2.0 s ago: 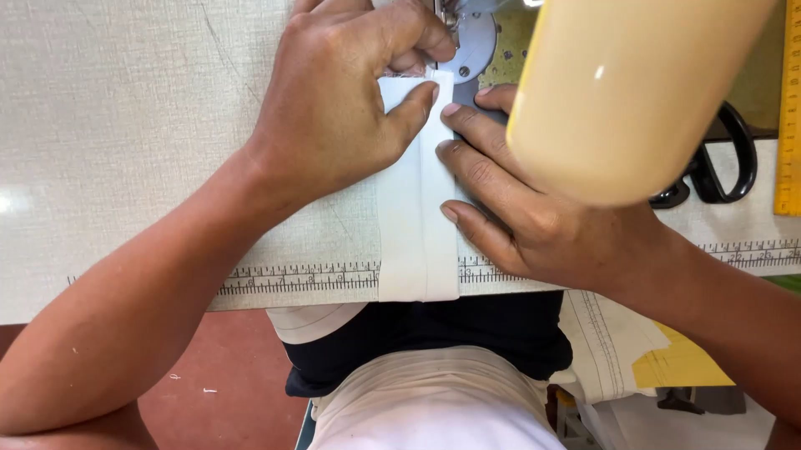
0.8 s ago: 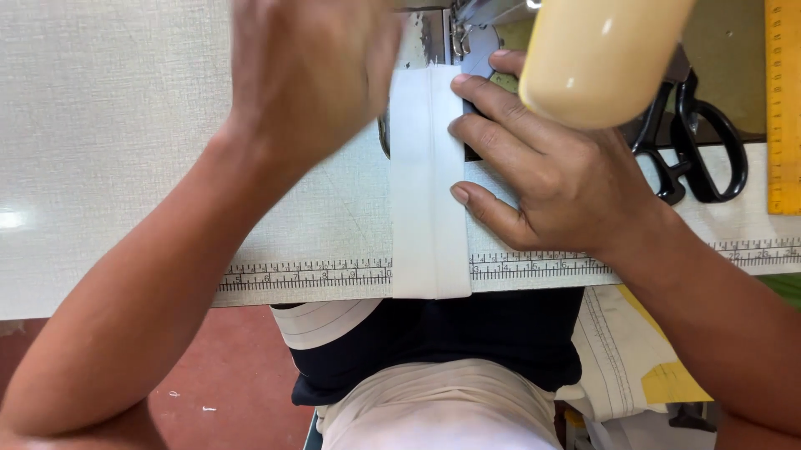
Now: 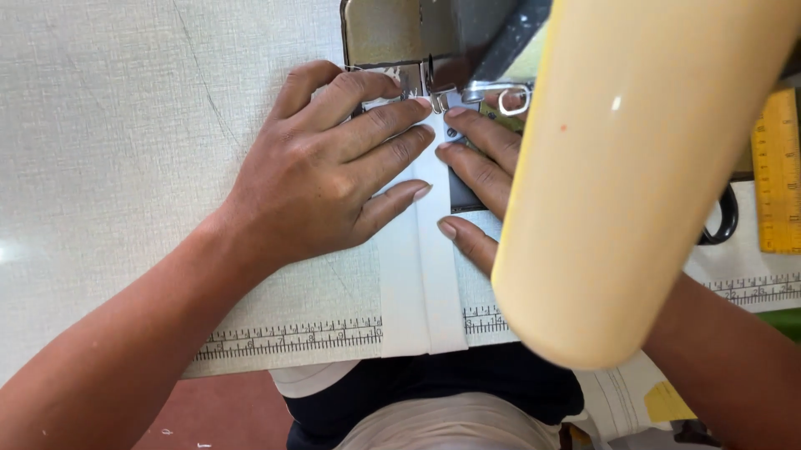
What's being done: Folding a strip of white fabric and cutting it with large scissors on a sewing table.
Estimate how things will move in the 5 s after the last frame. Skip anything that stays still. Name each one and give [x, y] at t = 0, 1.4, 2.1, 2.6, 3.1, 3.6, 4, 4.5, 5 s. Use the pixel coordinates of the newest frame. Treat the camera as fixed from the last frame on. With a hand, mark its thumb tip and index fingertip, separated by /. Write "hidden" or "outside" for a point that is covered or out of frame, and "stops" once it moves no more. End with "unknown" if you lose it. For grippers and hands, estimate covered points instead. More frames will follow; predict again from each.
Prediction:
white fabric strip: [419, 231] [422, 258] [428, 292] [429, 291] [458, 285] [454, 276] [454, 265] [456, 259] [445, 270]
left hand: [437, 175]/[424, 131] [431, 190]/[434, 141] [439, 400]/[452, 410] outside/[469, 395] [472, 192]/[460, 164] [460, 158]/[453, 179] [460, 134]/[440, 150] [457, 119]/[424, 161] [474, 168]/[449, 171]
right hand: [449, 222]/[450, 141] [446, 224]/[449, 162] [462, 277]/[461, 283] [464, 308]/[449, 293] [497, 284]/[470, 269] [491, 270]/[470, 263] [487, 265]/[471, 261] [494, 260]/[478, 256] [497, 295]/[465, 271]

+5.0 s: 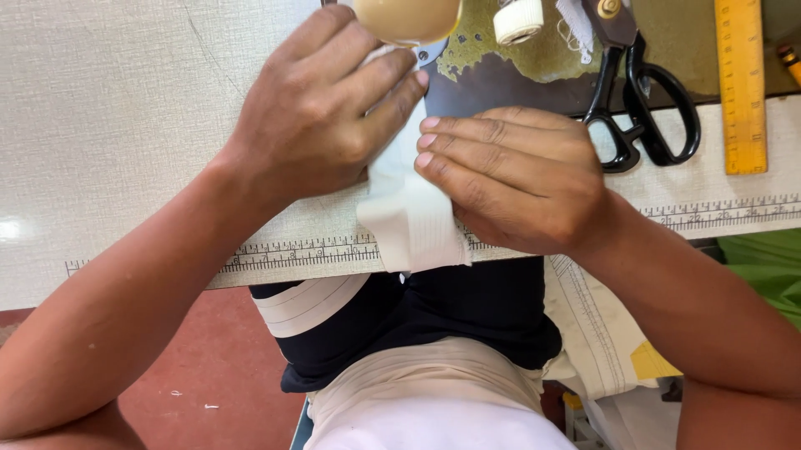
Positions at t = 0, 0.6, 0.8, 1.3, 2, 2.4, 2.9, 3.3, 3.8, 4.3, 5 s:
white fabric strip: [403, 169] [389, 161] [388, 155] [387, 150] [388, 140] [392, 140] [390, 143] [378, 173] [403, 220] [385, 253] [362, 273]
left hand: [430, 71]/[410, 79] [368, 164]/[399, 82] [367, 154]/[398, 78] [368, 143]/[396, 73] [366, 99]/[409, 18] [353, 67]/[360, 24] [347, 61]/[367, 32] [329, 211]/[342, 181] [385, 263]/[393, 218] [362, 383]/[398, 329] [395, 394]/[410, 400]
right hand: [443, 178]/[419, 166] [407, 176]/[412, 182] [405, 167]/[410, 176] [410, 162]/[408, 170] [413, 135]/[409, 136] [417, 116]/[412, 126] [421, 103]/[406, 115] [399, 200]/[397, 207] [445, 253]/[419, 234] [434, 289]/[399, 241] [400, 302]/[381, 288]

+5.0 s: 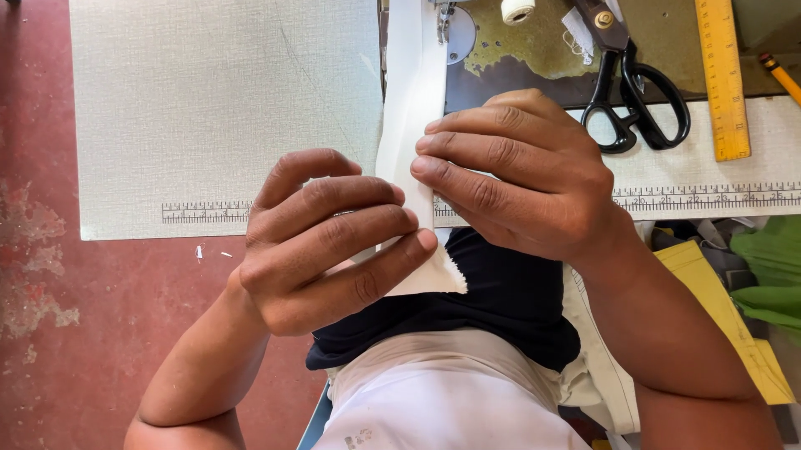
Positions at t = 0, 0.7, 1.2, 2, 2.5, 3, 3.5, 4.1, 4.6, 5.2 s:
white fabric strip: [403, 144] [426, 144] [426, 172] [419, 163] [431, 173] [433, 197] [439, 145] [420, 123] stops
small red packet: hidden hidden hidden hidden hidden hidden hidden hidden [26, 45] [41, 390]
left hand: [419, 227]/[429, 237] [441, 93]/[436, 79] [435, 121]/[456, 102] [372, 106]/[375, 112] [442, 149]/[467, 106] [431, 169]/[461, 143] [450, 175]/[454, 103] [339, 184]/[338, 154] [40, 40]/outside [86, 351]/[52, 400]
right hand: [426, 177]/[414, 169] [444, 190]/[435, 181] [453, 220]/[442, 221] [437, 217]/[433, 225] [467, 203]/[467, 192] [449, 216]/[442, 220] [439, 231]/[437, 236] stops

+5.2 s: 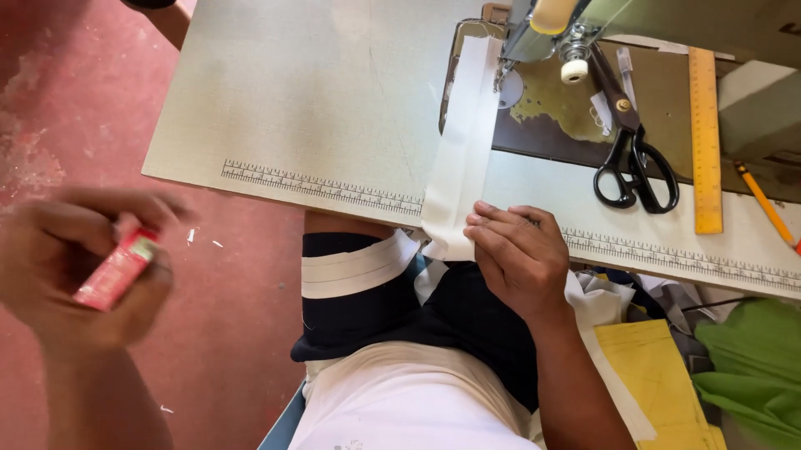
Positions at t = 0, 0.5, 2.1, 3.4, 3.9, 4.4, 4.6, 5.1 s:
white fabric strip: [463, 148] [464, 146] [464, 146] [464, 146] [464, 146] [464, 146] [464, 146] [450, 215]
small red packet: [118, 270] [464, 307] hidden hidden outside outside hidden hidden
left hand: [161, 249]/[122, 282] [491, 317]/[512, 279] [249, 120]/[320, 103] [514, 339]/[522, 349] [484, 331]/[491, 329] [443, 266]/[423, 210] [445, 262]/[437, 223] [446, 276]/[441, 278]
right hand: [476, 228]/[467, 234] [476, 287]/[472, 241] unknown

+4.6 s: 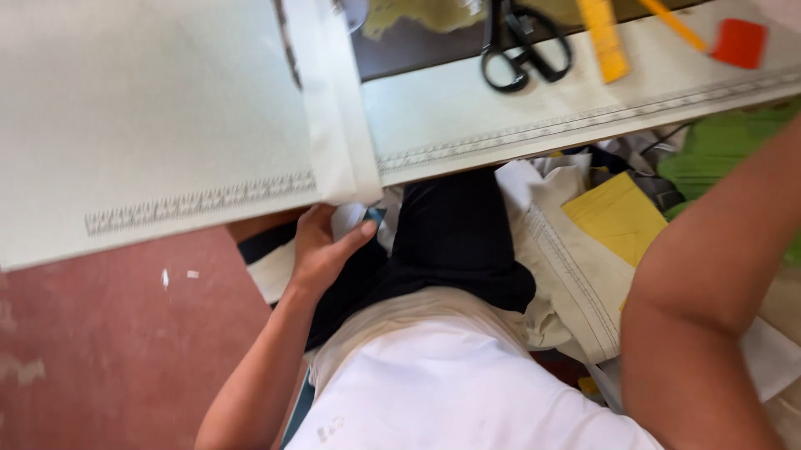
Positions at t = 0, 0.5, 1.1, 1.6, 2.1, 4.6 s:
white fabric strip: [335, 106] [354, 179] [342, 167] [334, 134] [350, 139] [347, 127]
left hand: [377, 225]/[354, 187] [375, 244]/[371, 247] [367, 221]/[365, 233] [289, 144]/[275, 111] [367, 79]/[365, 68] [368, 74]/[322, 30]
right hand: [552, 85]/[561, 78] [382, 231]/[391, 236] [385, 194]/[381, 185] [351, 171]/[345, 172] [367, 175]/[355, 172] [367, 182]/[361, 184]

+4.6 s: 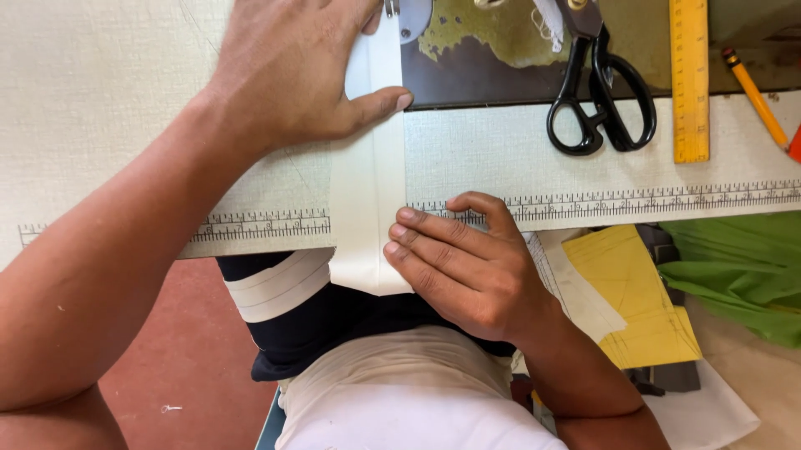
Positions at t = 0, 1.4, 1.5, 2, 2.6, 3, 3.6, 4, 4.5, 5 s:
white fabric strip: [369, 156] [366, 130] [364, 130] [363, 120] [369, 121] [365, 121] [368, 121] [369, 124] [369, 122] [368, 132]
right hand: [395, 250]/[387, 252] [389, 199]/[385, 206] [390, 194]/[386, 201] [397, 171]/[386, 173] [404, 183]/[393, 184] [392, 162]/[389, 168] [401, 157]/[390, 160] [398, 153]/[391, 158] [396, 132]/[390, 140] [398, 112]/[382, 109]

